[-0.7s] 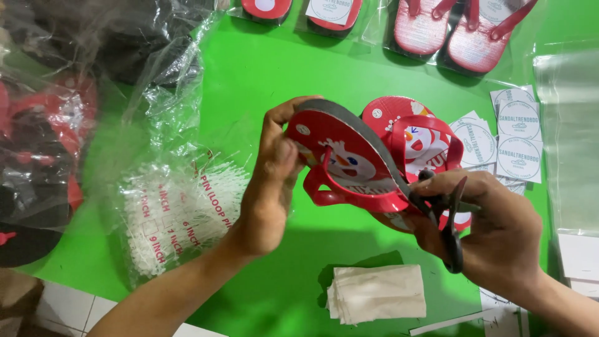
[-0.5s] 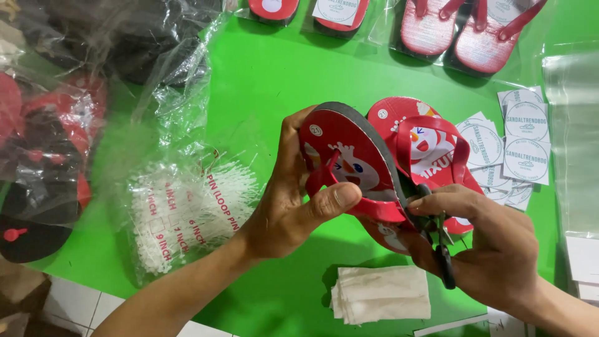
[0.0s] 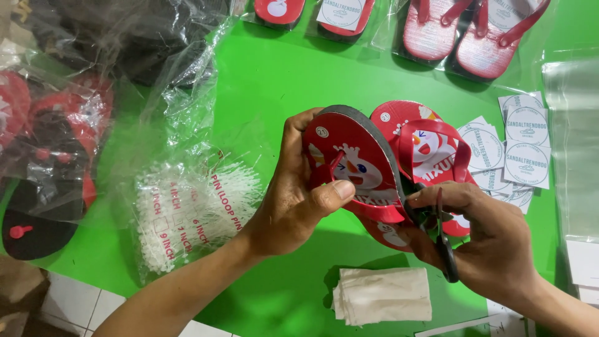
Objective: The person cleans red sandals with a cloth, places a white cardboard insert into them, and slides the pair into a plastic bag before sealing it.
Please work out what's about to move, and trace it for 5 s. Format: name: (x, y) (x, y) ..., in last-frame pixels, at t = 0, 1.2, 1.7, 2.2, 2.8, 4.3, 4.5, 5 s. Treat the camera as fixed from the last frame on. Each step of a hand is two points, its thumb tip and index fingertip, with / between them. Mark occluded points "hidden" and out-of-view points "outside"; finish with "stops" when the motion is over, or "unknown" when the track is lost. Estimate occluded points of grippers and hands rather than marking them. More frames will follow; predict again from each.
red snowman sandal with black sole: (363, 180) (356, 197) (354, 198) (353, 206) (357, 213) (360, 218) (360, 219) (348, 214)
black-handled scissors: (440, 232) (410, 249) (418, 226) (413, 237) (418, 239) (419, 244) (419, 244) (423, 249)
left hand: (345, 186)/(335, 124) (370, 212)/(345, 112) (383, 227)/(341, 137) (393, 249)/(338, 158) (384, 243)/(339, 155) (390, 259)/(344, 161) (392, 262)/(346, 164) (394, 252)/(347, 150)
right hand: (402, 235)/(421, 203) (379, 263)/(396, 225) (401, 261)/(417, 206) (403, 279)/(414, 213) (408, 277)/(421, 213) (404, 283)/(425, 219) (422, 280)/(430, 220) (403, 287)/(428, 219)

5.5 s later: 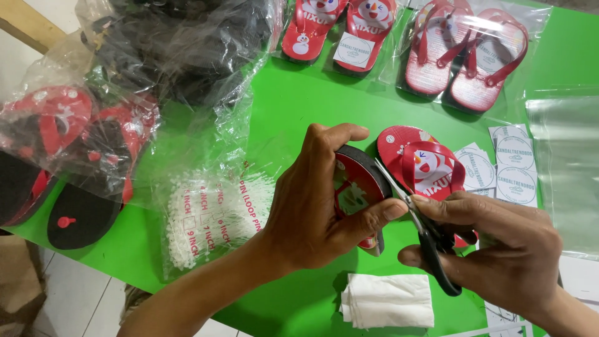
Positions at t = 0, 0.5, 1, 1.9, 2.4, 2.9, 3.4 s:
red snowman sandal with black sole: (360, 195) (366, 197) (373, 195) (370, 194) (369, 194) stops
black-handled scissors: (421, 225) (421, 224) (426, 221) (431, 234) (429, 234) (432, 242) (432, 243)
left hand: (397, 210)/(359, 134) (402, 211)/(366, 137) (410, 210)/(373, 136) (409, 223)/(379, 143) (408, 221)/(377, 143) (402, 223)/(375, 145) (403, 223)/(380, 151)
right hand: (406, 262)/(423, 209) (404, 261)/(423, 205) (408, 258)/(429, 202) (416, 269)/(439, 211) (419, 269)/(438, 211) (415, 282)/(436, 219) (431, 277)/(439, 222)

